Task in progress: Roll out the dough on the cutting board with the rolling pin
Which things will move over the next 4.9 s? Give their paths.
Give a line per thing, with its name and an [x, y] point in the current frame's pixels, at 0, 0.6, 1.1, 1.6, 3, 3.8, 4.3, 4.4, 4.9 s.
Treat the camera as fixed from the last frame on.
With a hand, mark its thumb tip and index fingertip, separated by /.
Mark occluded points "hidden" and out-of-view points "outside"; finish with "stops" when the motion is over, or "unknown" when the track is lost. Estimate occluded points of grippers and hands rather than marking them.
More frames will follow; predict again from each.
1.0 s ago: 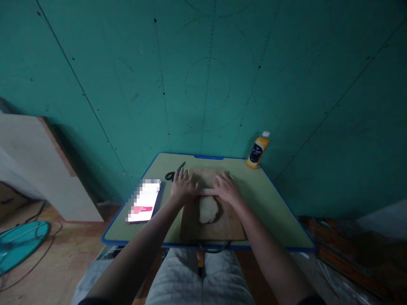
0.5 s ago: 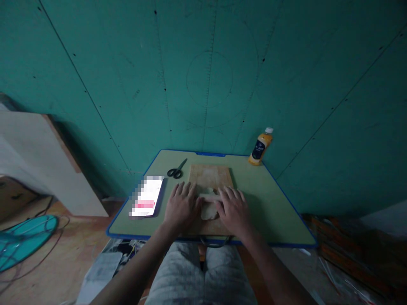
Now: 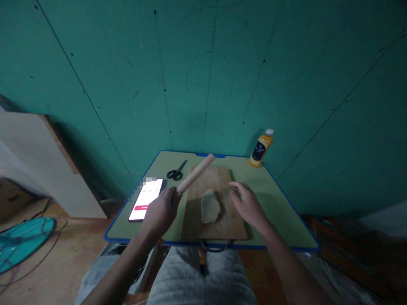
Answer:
wooden rolling pin: [192, 178] [189, 181] [206, 190] [207, 192] [209, 191] [210, 195] [210, 202] [211, 203] [210, 198]
left hand: [180, 195]/[178, 196] [178, 194]/[177, 199] [187, 199]/[188, 197] unknown
right hand: [232, 192]/[226, 184] [216, 202]/[206, 196] [236, 184]/[231, 181] [220, 183]/[218, 186] [217, 182]/[218, 174] [220, 190]/[218, 183] [225, 207]/[221, 195] [227, 206]/[222, 197] [223, 190]/[222, 181]

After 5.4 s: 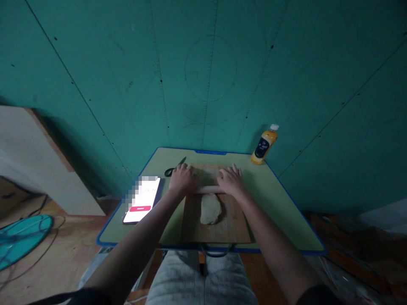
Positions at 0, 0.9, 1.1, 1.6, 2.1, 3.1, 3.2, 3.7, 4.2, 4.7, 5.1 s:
wooden rolling pin: [209, 190] [211, 198] [211, 203] [211, 200] [211, 191] [212, 187] [211, 186] [206, 172] stops
left hand: [196, 175]/[192, 172] [198, 192]/[193, 184] [200, 202]/[195, 190] [204, 197]/[203, 192] [204, 179]/[198, 177] [208, 188]/[200, 187] [207, 188]/[198, 187] [198, 178]/[193, 180] stops
right hand: [218, 176]/[219, 173] [222, 192]/[220, 184] [225, 202]/[223, 188] [226, 190]/[223, 182] [222, 177]/[220, 175] [224, 172]/[220, 171] [226, 175]/[221, 171] [212, 190]/[211, 193] [215, 187]/[214, 191] [214, 188]/[208, 187] [213, 191]/[209, 193]

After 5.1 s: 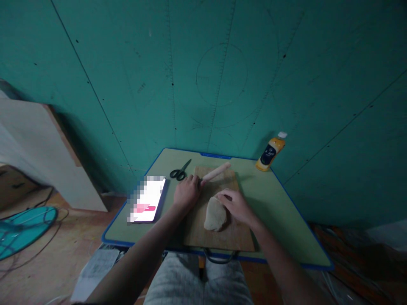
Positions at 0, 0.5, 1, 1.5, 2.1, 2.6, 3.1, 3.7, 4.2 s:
piece of pale dough: [215, 213] [215, 221] [215, 224] [219, 209] [221, 203] [219, 206] [221, 208] stops
right hand: [218, 195]/[213, 197] [215, 216]/[216, 208] [216, 219]/[212, 208] [220, 210]/[212, 195] [220, 202]/[215, 191] [216, 210]/[212, 193] [219, 201]/[211, 198] [216, 196]/[213, 192] [227, 192]/[219, 188]

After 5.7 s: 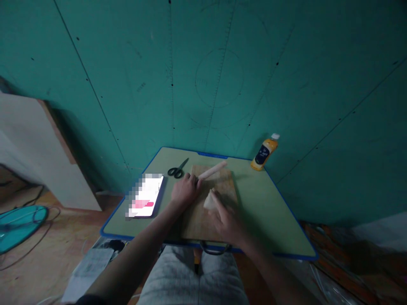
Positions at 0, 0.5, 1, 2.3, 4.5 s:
wooden rolling pin: [207, 173] [209, 178] [214, 199] [212, 202] hidden
left hand: [201, 180]/[194, 182] [200, 188]/[192, 187] [207, 191]/[197, 192] [197, 199]/[198, 195] unknown
right hand: [211, 209]/[208, 189] [246, 187]/[232, 180] [226, 181]/[224, 183] [223, 193]/[223, 198] [234, 203]/[234, 194]

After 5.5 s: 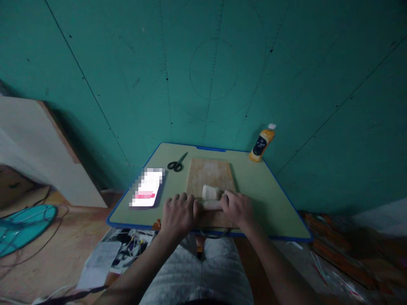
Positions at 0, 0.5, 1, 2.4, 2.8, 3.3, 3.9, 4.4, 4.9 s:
wooden rolling pin: [210, 205] [212, 193] [209, 187] [210, 196] [210, 197] [210, 187] [208, 186] [209, 189] [210, 196]
left hand: [196, 202]/[191, 207] [198, 183]/[190, 194] unknown
right hand: [224, 196]/[224, 201] [228, 185]/[227, 191] [224, 177]/[223, 180] [221, 194]/[224, 198] [221, 196]/[224, 200] [221, 181]/[219, 179] [223, 181]/[224, 185] [223, 182]/[223, 187] [222, 199]/[222, 189]

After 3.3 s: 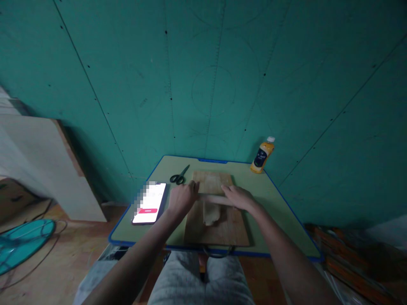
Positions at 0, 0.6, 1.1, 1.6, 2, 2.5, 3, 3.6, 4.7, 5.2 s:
wooden rolling pin: [212, 199] [210, 198] [211, 201] [212, 209] [214, 211] [215, 211] [214, 212] [211, 213] [213, 207] [212, 203]
left hand: [197, 183]/[192, 189] [194, 193]/[190, 197] [195, 194]/[191, 200] [198, 217]/[196, 212] [209, 221]/[197, 210] [209, 222]/[198, 204] [202, 202]/[193, 208] [198, 203]/[194, 209] [199, 196]/[194, 200] [198, 189]/[193, 196]
right hand: [223, 192]/[221, 191] [225, 193]/[226, 197] [225, 194]/[225, 200] [224, 212]/[224, 202] [225, 217]/[225, 210] [223, 219]/[227, 215] [229, 198]/[230, 206] [224, 199]/[226, 206] [225, 198]/[227, 202] [224, 193]/[225, 201]

